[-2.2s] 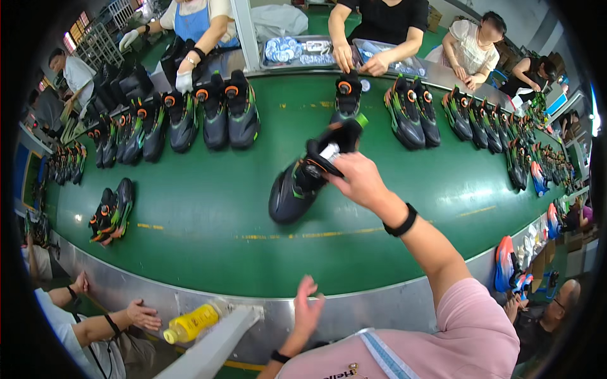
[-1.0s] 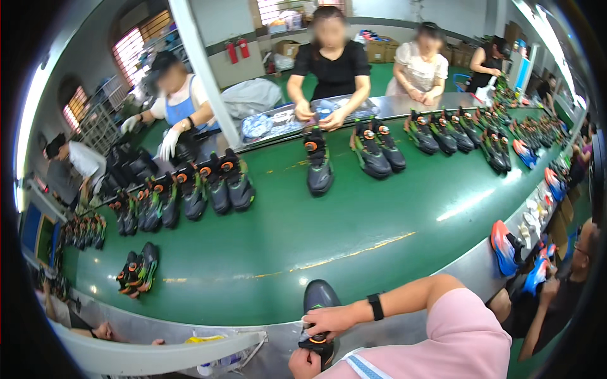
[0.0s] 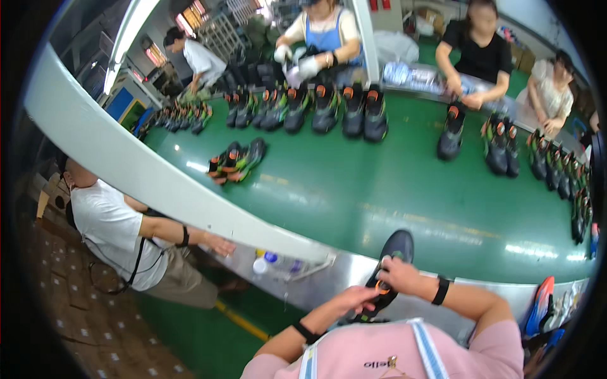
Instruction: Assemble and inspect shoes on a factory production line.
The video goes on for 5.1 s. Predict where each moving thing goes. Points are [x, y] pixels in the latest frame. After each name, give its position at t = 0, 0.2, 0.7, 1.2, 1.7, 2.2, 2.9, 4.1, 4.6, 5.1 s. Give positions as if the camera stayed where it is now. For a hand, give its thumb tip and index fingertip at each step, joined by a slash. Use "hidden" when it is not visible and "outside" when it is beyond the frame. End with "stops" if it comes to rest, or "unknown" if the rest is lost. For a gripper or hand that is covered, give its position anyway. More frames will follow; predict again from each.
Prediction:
black sneaker with orange dial and green trim: [390, 268] [385, 269] [383, 267] [386, 261] [383, 263] [383, 269] [414, 272] stops
left hand: [377, 289]/[376, 299] [376, 291]/[377, 296] [378, 295]/[380, 295] [382, 291]/[384, 293] [380, 290]/[383, 292] [380, 292]/[381, 294] [411, 298]/[415, 301] [412, 302]/[414, 304] [412, 300]/[414, 307] [413, 304]/[415, 309]
right hand: [386, 285]/[383, 279] [388, 286]/[386, 278] [384, 291]/[387, 284] [384, 286]/[389, 278] [384, 286]/[386, 278] [383, 286]/[386, 277] [419, 294]/[417, 284] [420, 301]/[414, 290] [422, 297]/[416, 287] [418, 300]/[425, 291]

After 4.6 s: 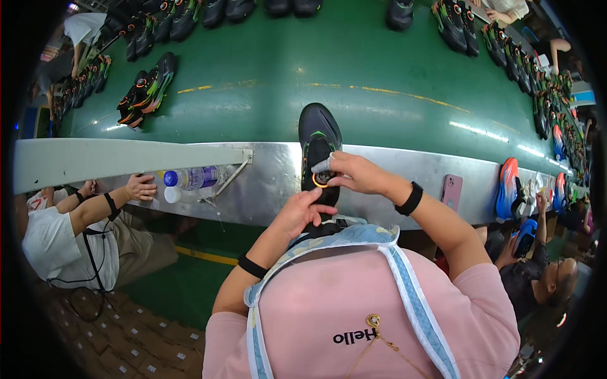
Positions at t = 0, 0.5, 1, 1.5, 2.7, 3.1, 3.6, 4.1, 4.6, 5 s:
black sneaker with orange dial and green trim: [321, 154] [321, 152] [320, 153] [318, 156] [320, 158] [333, 149] [392, 10] outside outside outside
black sneaker with orange dial and green trim: [400, 13] [400, 13] [400, 13] [400, 13] [400, 13] [400, 13] [400, 13] [400, 13] [400, 13] [424, 8]
left hand: [319, 188]/[327, 196] [324, 193]/[331, 199] [322, 194]/[329, 197] [322, 198]/[328, 203] [291, 185]/[298, 157] [289, 140]/[309, 119] [300, 159]/[305, 148] [308, 175]/[314, 159] [303, 183]/[308, 164] [298, 188]/[302, 169]
right hand: [332, 183]/[319, 169] [327, 187]/[334, 173] [325, 187]/[330, 174] [331, 192]/[326, 181] [358, 152]/[367, 143] [387, 125]/[378, 138] [397, 58]/[394, 63] [368, 36]/[398, 29] [423, 32]/[432, 44] [437, 33]/[437, 48]

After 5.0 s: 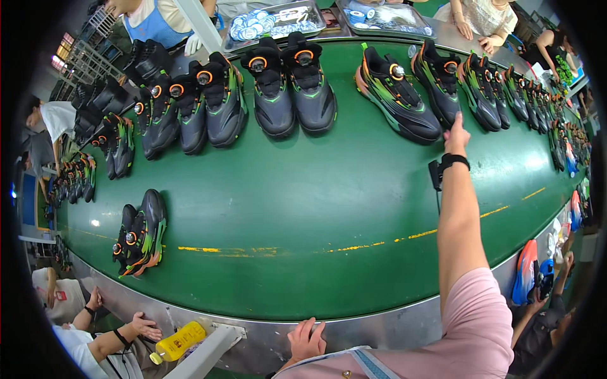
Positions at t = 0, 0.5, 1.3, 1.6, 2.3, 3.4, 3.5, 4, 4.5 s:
black sneaker with orange dial and green trim: [398, 98] [398, 98] [381, 136] [382, 144] [235, 280] stops
black sneaker with orange dial and green trim: [439, 83] [418, 110] [421, 205] [423, 210] [314, 348] [281, 371] [278, 373] [267, 373] [263, 377]
left hand: [319, 339]/[322, 325] [329, 273]/[326, 259] [395, 167]/[350, 142] [396, 162]/[352, 145] [258, 340]/[252, 324] [284, 364]/[290, 363] [285, 364]/[292, 362] [280, 368]/[288, 367] [278, 372]/[287, 371]
right hand: [455, 112]/[454, 128] [430, 142]/[436, 137] [427, 243]/[437, 228] [432, 251]/[441, 239] [341, 293]/[330, 275] [309, 364]/[293, 355] [302, 369]/[292, 359] [284, 368]/[286, 361] [283, 374]/[284, 364]

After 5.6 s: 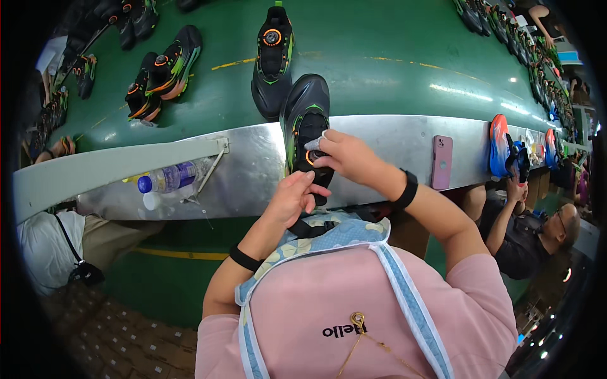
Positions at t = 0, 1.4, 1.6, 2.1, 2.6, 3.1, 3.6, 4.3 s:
black sneaker with orange dial and green trim: [307, 131] [326, 140] [326, 140] [322, 140] [319, 140] [315, 141] [317, 144] [368, 78]
left hand: [309, 171]/[317, 179] [330, 179]/[337, 186] [330, 179]/[337, 185] [326, 181]/[333, 188] [321, 183]/[328, 190] [321, 186]/[329, 191] [308, 191]/[291, 162] [291, 163]/[294, 153]
right hand: [316, 167]/[319, 151] [335, 170]/[344, 159] [336, 177]/[341, 161] [329, 177]/[337, 162] [331, 176]/[330, 161] [322, 181]/[331, 169] [326, 188]/[337, 168] [387, 48]/[387, 50]

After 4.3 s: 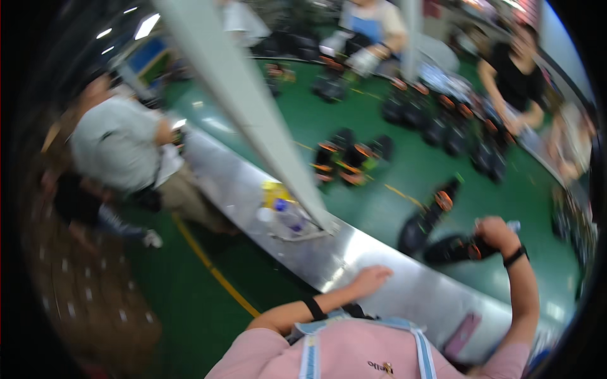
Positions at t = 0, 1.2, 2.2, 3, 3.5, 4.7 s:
black sneaker with orange dial and green trim: [429, 218] [452, 227] [478, 236] [504, 163] stops
black sneaker with orange dial and green trim: [460, 249] [472, 235] [503, 238] [519, 178] stops
black sneaker with orange dial and green trim: [482, 152] [482, 152] [482, 152] [446, 139] [456, 155] [395, 256]
black sneaker with orange dial and green trim: [497, 161] [497, 161] [497, 161] [470, 147] [474, 165] [344, 246]
left hand: [385, 277]/[390, 272] [403, 270]/[407, 271] [414, 249]/[418, 239] [398, 264]/[401, 254] [400, 263]/[403, 254] [378, 279]/[379, 273]
right hand: [483, 233]/[482, 234] [467, 228]/[473, 208] [504, 229]/[501, 220] [462, 126]/[469, 114] [481, 143]/[485, 145] [409, 269]/[398, 253]

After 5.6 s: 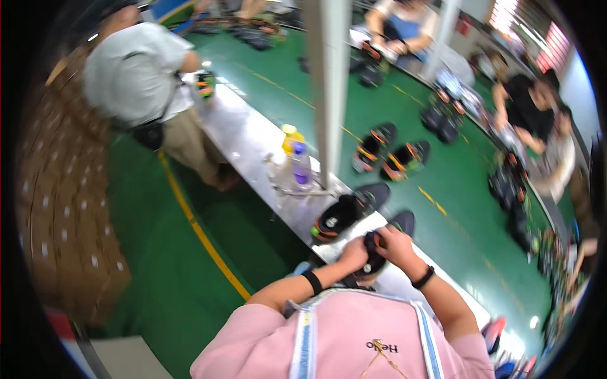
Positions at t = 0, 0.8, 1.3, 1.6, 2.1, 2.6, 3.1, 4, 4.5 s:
black sneaker with orange dial and green trim: [349, 212] [349, 212] [349, 212] [349, 212] [349, 212] [353, 214] [359, 217] [357, 215] [365, 222]
left hand: [365, 246]/[367, 242] [387, 265]/[383, 272] [394, 269]/[392, 274] [392, 268]/[391, 274] [385, 280]/[383, 285] [333, 219]/[333, 209] [334, 217]/[333, 219] [354, 235]/[353, 243] [351, 272]/[354, 258]
right hand: [378, 249]/[378, 234] [397, 269]/[390, 253] [396, 267]/[403, 263] [397, 269]/[401, 260] [391, 270]/[400, 261] [367, 217]/[369, 201] [359, 230]/[355, 221] [359, 231]/[362, 224] [412, 253]/[414, 243]

